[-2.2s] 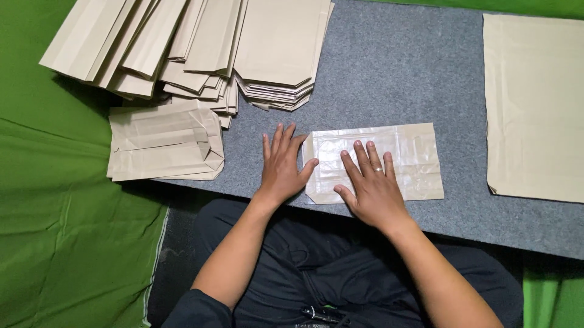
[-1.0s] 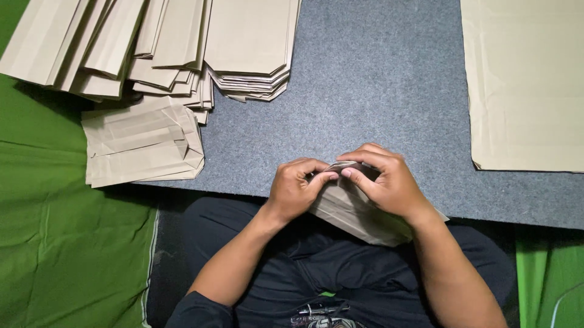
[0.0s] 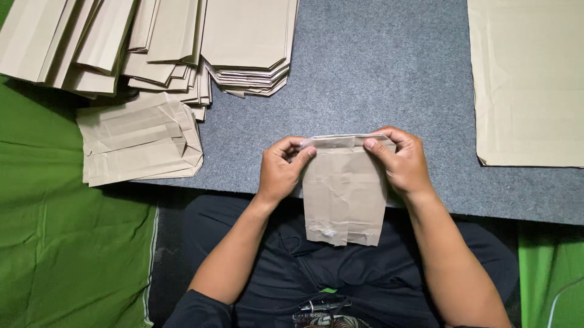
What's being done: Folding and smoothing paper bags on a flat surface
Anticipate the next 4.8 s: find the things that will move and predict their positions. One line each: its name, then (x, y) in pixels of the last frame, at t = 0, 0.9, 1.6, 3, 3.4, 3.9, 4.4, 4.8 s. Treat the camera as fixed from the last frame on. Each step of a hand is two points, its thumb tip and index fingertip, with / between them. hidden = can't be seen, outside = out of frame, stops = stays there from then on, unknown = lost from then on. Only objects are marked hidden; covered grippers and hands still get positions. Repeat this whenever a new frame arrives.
brown paper bag with clear tape: (345, 189) (344, 194) (345, 201) (344, 193) (348, 186) (345, 188) (347, 185) (344, 194)
left hand: (313, 149)/(311, 144) (300, 140)/(305, 138) (322, 150)/(320, 150) (329, 142)/(327, 140) (335, 123)/(337, 122) (338, 133)/(336, 129) (333, 132)/(330, 132) (337, 142)/(336, 139)
right hand: (366, 143)/(366, 140) (361, 142)/(362, 140) (358, 146)/(357, 150) (363, 134)/(359, 134) (370, 123)/(367, 121) (364, 126)/(365, 121) (368, 129)/(371, 115) (360, 139)/(362, 117)

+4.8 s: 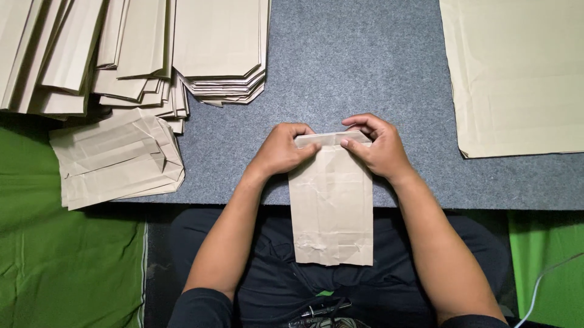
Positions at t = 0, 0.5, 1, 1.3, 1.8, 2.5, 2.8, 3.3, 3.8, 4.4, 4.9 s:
brown paper bag with clear tape: (331, 199) (329, 204) (329, 198) (328, 194) (330, 187) (327, 182) (328, 164) (335, 144) (331, 147) (331, 147) (348, 146)
left hand: (320, 147)/(319, 144) (327, 151)/(326, 148) (312, 148)/(313, 144) (306, 142)/(306, 141) (301, 131)/(299, 132) (293, 123)/(291, 127) (290, 117)/(289, 115) (325, 151)/(315, 123) (353, 180)/(324, 131) (335, 221)/(300, 164) (274, 193)/(292, 176)
right hand: (343, 141)/(343, 119) (338, 148)/(339, 121) (341, 144)/(351, 122) (347, 134)/(359, 113) (355, 128)/(368, 112) (363, 124)/(365, 121) (382, 115)/(384, 114) (356, 135)/(368, 111) (349, 142)/(355, 112) (348, 143)/(356, 112) (457, 112)/(455, 100)

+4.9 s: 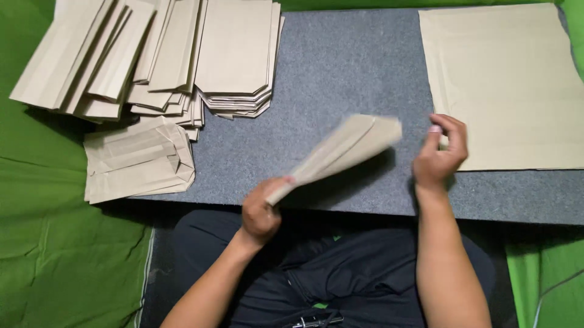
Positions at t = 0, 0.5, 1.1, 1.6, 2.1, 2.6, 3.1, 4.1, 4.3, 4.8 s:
brown paper bag with clear tape: (338, 153) (332, 148) (325, 147) (325, 147) (325, 147) (325, 147) (325, 147) (325, 148) stops
left hand: (271, 192)/(288, 178) (299, 161)/(268, 129) (364, 160)/(350, 127) (323, 169)/(298, 135) (321, 172)/(295, 135) (342, 174)/(329, 124) (340, 178)/(314, 128) (312, 186)/(284, 136) (314, 191)/(285, 135) (314, 192)/(286, 135)
right hand: (433, 127)/(430, 116) (392, 133)/(389, 125) (370, 150)/(366, 135) (368, 151)/(368, 129) (324, 148)/(335, 118) (342, 140)/(355, 109) (344, 139)/(355, 110) (333, 164)/(342, 129) (319, 188)/(338, 134) (367, 172)/(407, 119)

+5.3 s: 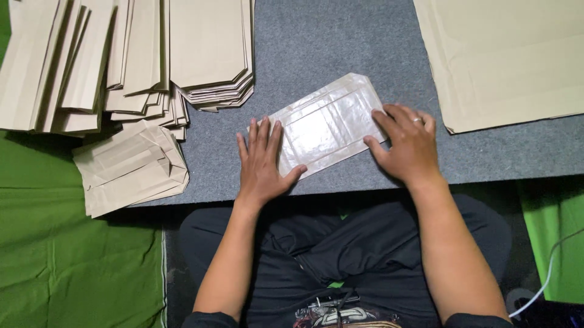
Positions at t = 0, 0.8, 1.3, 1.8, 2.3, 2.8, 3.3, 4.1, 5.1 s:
left hand: (308, 172)/(279, 124) (358, 211)/(347, 165) (376, 171)/(369, 133) (390, 148)/(370, 110) (356, 136)/(324, 104) (323, 133)/(286, 105) (335, 145)/(301, 112) (319, 153)/(294, 122) (285, 156)/(259, 128)
right hand: (367, 141)/(373, 117) (379, 136)/(385, 116) (382, 140)/(385, 121) (388, 146)/(385, 117) (385, 146)/(384, 118) (386, 146)/(385, 119) (386, 145)/(386, 119) (381, 144)/(386, 118) (327, 171)/(346, 128)

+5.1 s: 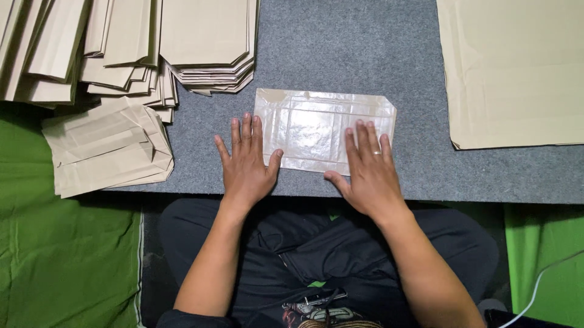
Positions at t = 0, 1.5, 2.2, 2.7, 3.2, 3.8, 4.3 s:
brown paper bag with clear tape: (324, 131) (324, 131) (324, 131) (324, 131) (322, 138) (328, 154) (317, 161)
left hand: (282, 152)/(256, 119) (284, 153)/(257, 120) (285, 154)/(258, 120) (309, 177)/(286, 132) (336, 199)/(344, 160) (339, 197)/(344, 187) (294, 160)/(319, 143)
right hand: (325, 174)/(350, 131) (355, 145)/(389, 112) (361, 139)/(395, 111) (363, 141)/(396, 110) (447, 129)/(463, 92) (422, 135)/(436, 109) (483, 154)/(454, 107)

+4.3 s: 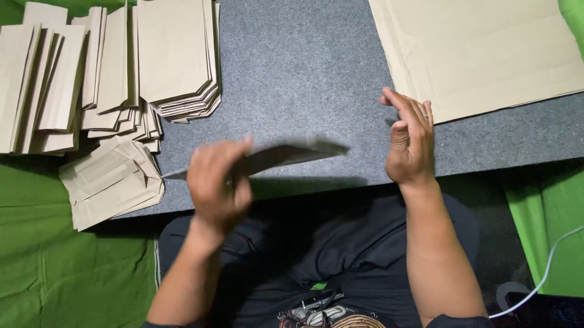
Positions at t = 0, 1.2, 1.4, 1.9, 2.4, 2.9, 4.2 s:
brown paper bag with clear tape: (263, 159) (287, 140) stops
left hand: (241, 161)/(256, 142) (316, 170)/(291, 130) (303, 167)/(276, 131) (274, 157)/(245, 130) (265, 152)/(232, 126) (262, 146)/(232, 126) (259, 148)/(237, 130)
right hand: (400, 126)/(381, 90) (322, 151)/(344, 116) stops

